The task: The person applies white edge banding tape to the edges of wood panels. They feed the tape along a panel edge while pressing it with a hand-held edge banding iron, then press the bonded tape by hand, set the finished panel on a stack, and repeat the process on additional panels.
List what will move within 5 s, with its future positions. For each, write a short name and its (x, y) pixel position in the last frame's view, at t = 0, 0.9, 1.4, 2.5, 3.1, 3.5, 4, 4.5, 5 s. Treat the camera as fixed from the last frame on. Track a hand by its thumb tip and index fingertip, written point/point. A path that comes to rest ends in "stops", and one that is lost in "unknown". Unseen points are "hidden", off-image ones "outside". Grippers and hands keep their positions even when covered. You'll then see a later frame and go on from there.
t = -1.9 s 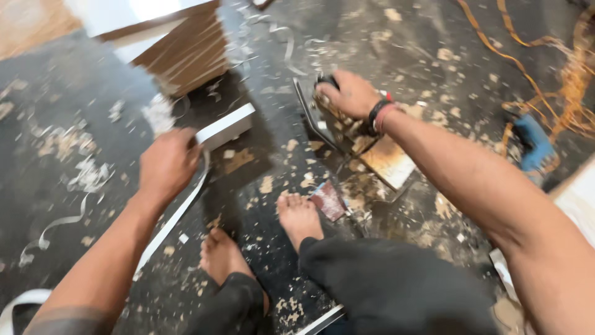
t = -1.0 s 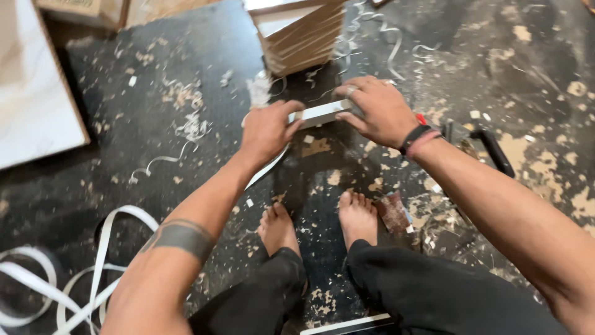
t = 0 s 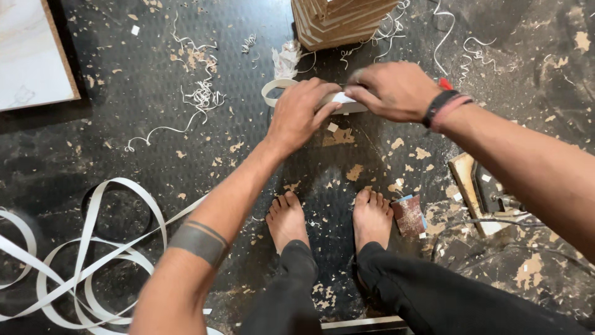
long white edge banding tape: (102, 256) (98, 237) (126, 231) (109, 222) (113, 220) (116, 227) (120, 236) (103, 250) (101, 232)
small white panel with clipped corner: (342, 102) (344, 95) (342, 95) (347, 87) (347, 90) (357, 93) (358, 99) (351, 103) (332, 99)
left hand: (338, 107)/(335, 90) (332, 102)/(331, 89) (333, 104)/(328, 96) (333, 94)/(332, 80) (332, 98)/(330, 85) (334, 101)/(333, 86) (334, 108)/(334, 93) (330, 112)/(330, 97) (329, 108)/(328, 95)
right hand: (351, 91)/(356, 85) (346, 68)/(361, 80) (332, 69)/(335, 68) (348, 56)/(359, 59) (346, 60)/(342, 56) (399, 21)/(356, 57) (407, 88)/(401, 96) (392, 82)/(401, 84) (316, 74)/(320, 52)

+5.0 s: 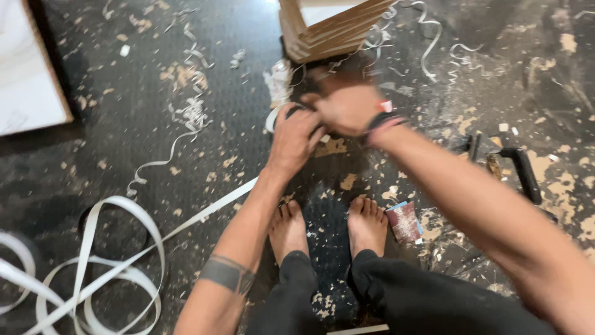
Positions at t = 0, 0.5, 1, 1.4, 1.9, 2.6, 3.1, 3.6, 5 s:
edge banding iron with black handle: (504, 169) (504, 169) (504, 169) (504, 169) (504, 169) (504, 169) (504, 169) (504, 169) (420, 145)
long white edge banding tape: (102, 270) (116, 273) (117, 281) (149, 260) (173, 246) (192, 247) (194, 240) (202, 245) (148, 265)
small white panel with clipped corner: (327, 121) (352, 120) (362, 110) (374, 121) (366, 117) (387, 118) (393, 117) (384, 116) (365, 122)
left hand: (324, 129)/(323, 117) (336, 128)/(335, 115) (359, 121)/(355, 108) (363, 124)/(356, 118) (346, 127)/(341, 106) (384, 117)/(409, 93) (381, 117)/(385, 112) (381, 121)/(377, 111) (369, 129)/(364, 120)
right hand: (309, 98)/(313, 75) (362, 85)/(371, 79) (366, 118)/(368, 99) (387, 124)/(390, 107) (391, 122)/(395, 106) (396, 126)/(394, 106) (390, 122)/(396, 107) (502, 138)/(520, 123) (449, 106)/(441, 132)

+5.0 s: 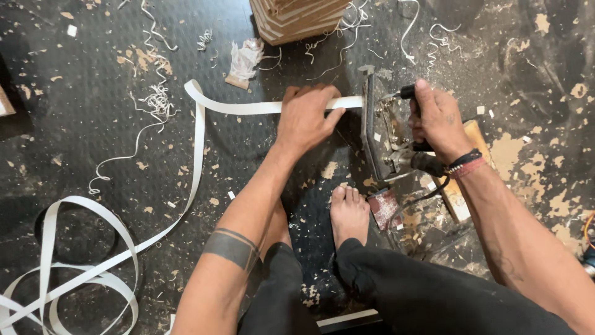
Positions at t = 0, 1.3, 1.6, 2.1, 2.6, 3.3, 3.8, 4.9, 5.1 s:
edge banding iron with black handle: (395, 126) (389, 129) (388, 127) (388, 129) (375, 123) (325, 121) (301, 120) (303, 122) (309, 122)
long white edge banding tape: (93, 270) (90, 275) (91, 280) (85, 281) (75, 294) (47, 314) (37, 319) (48, 320) (48, 320)
small white panel with clipped corner: (337, 102) (332, 108) (335, 110) (331, 112) (322, 117) (271, 122) (264, 123) (267, 122) (270, 120)
left hand: (342, 110)/(335, 100) (338, 114)/(333, 103) (337, 115)/(333, 104) (334, 116)/(331, 105) (329, 118)/(326, 105) (274, 120)/(270, 106) (268, 110)/(263, 110) (235, 114)/(238, 87) (260, 121)/(264, 91)
right hand: (423, 82)/(416, 111) (420, 88)/(414, 116) (417, 89)/(413, 114) (416, 84)/(411, 112) (370, 91)/(396, 93) (309, 87)/(342, 85) (284, 89)/(316, 83) (284, 89)/(315, 87) (291, 93)/(323, 91)

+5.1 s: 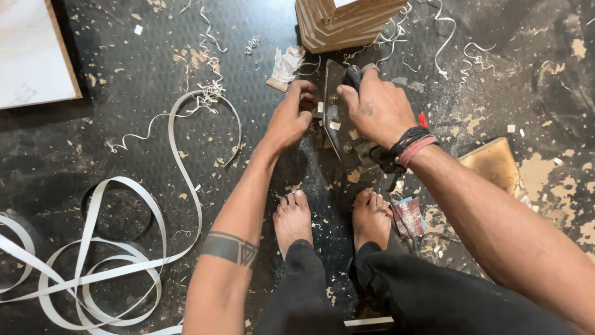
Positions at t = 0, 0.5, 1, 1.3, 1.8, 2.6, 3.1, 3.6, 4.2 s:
edge banding iron with black handle: (351, 116) (386, 122) (422, 132) (435, 148) (502, 178) (501, 165) stops
small white panel with clipped corner: (319, 111) (346, 112) (385, 108) (398, 108) (429, 105) (398, 104) (369, 99) (362, 108) (356, 108)
left hand: (305, 114)/(312, 87) (326, 112)/(325, 101) (341, 111)/(339, 99) (345, 110)/(344, 96) (391, 120)/(401, 96) (358, 116)/(363, 92) (329, 109)/(326, 97) (333, 117)/(329, 105) (339, 124)/(336, 114)
right hand: (342, 87)/(369, 88) (389, 88)/(409, 88) (470, 93)/(460, 108) (484, 111)/(480, 123) (532, 143)/(538, 143) (427, 97)/(413, 93) (367, 119)/(402, 67) (381, 92)/(387, 64) (360, 83)/(357, 68)

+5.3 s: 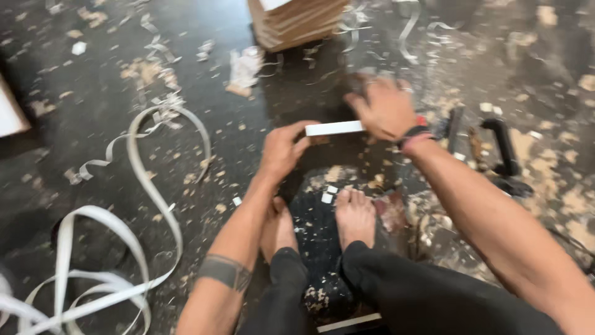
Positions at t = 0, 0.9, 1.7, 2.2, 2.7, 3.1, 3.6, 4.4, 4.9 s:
small white panel with clipped corner: (335, 128) (349, 125) (353, 139) (334, 162) (327, 170) (341, 186) (341, 189) (331, 158) (331, 154)
left hand: (313, 138)/(315, 123) (318, 133)/(319, 119) (317, 161)/(319, 144) (304, 137)/(285, 112) (299, 142)/(296, 135) (312, 150)/(309, 144) (314, 144)/(310, 142) (301, 125)/(291, 106) (306, 137)/(280, 100)
right hand: (347, 99)/(356, 76) (395, 54)/(368, 59) (407, 116)/(378, 117) (342, 145)/(342, 117) (338, 159)/(335, 116) (378, 106)/(335, 119) (383, 116)/(331, 121) (363, 125)/(333, 120) (384, 118)/(330, 124)

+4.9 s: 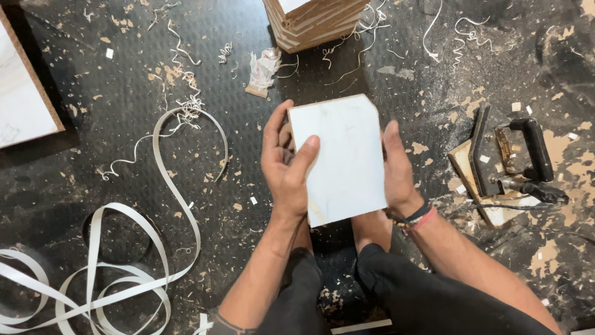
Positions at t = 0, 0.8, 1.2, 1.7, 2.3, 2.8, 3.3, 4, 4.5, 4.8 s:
long white edge banding tape: (107, 284) (107, 284) (107, 284) (107, 284) (107, 284) (85, 300) (93, 300) (101, 298) outside outside
small white panel with clipped corner: (338, 160) (325, 152) (326, 142) (217, 129) (198, 133) stops
small white panel with raw edges: hidden hidden hidden hidden outside outside outside (360, 85) (346, 130) (327, 134)
left hand: (314, 141)/(289, 103) (298, 134)/(272, 104) (317, 144)/(307, 136) (208, 132)/(190, 123) (162, 156)/(144, 139) (242, 163)/(247, 151) (255, 174)/(257, 166) (275, 170)/(267, 171) (296, 158)/(295, 152) (309, 135)/(305, 117)
right hand: (396, 122)/(341, 127) (390, 132)/(344, 128) (354, 137)/(343, 135) (355, 151)/(348, 149) (369, 99)/(362, 93) outside outside (365, 110)/(379, 92) (345, 154)/(357, 115) (353, 132)/(337, 117)

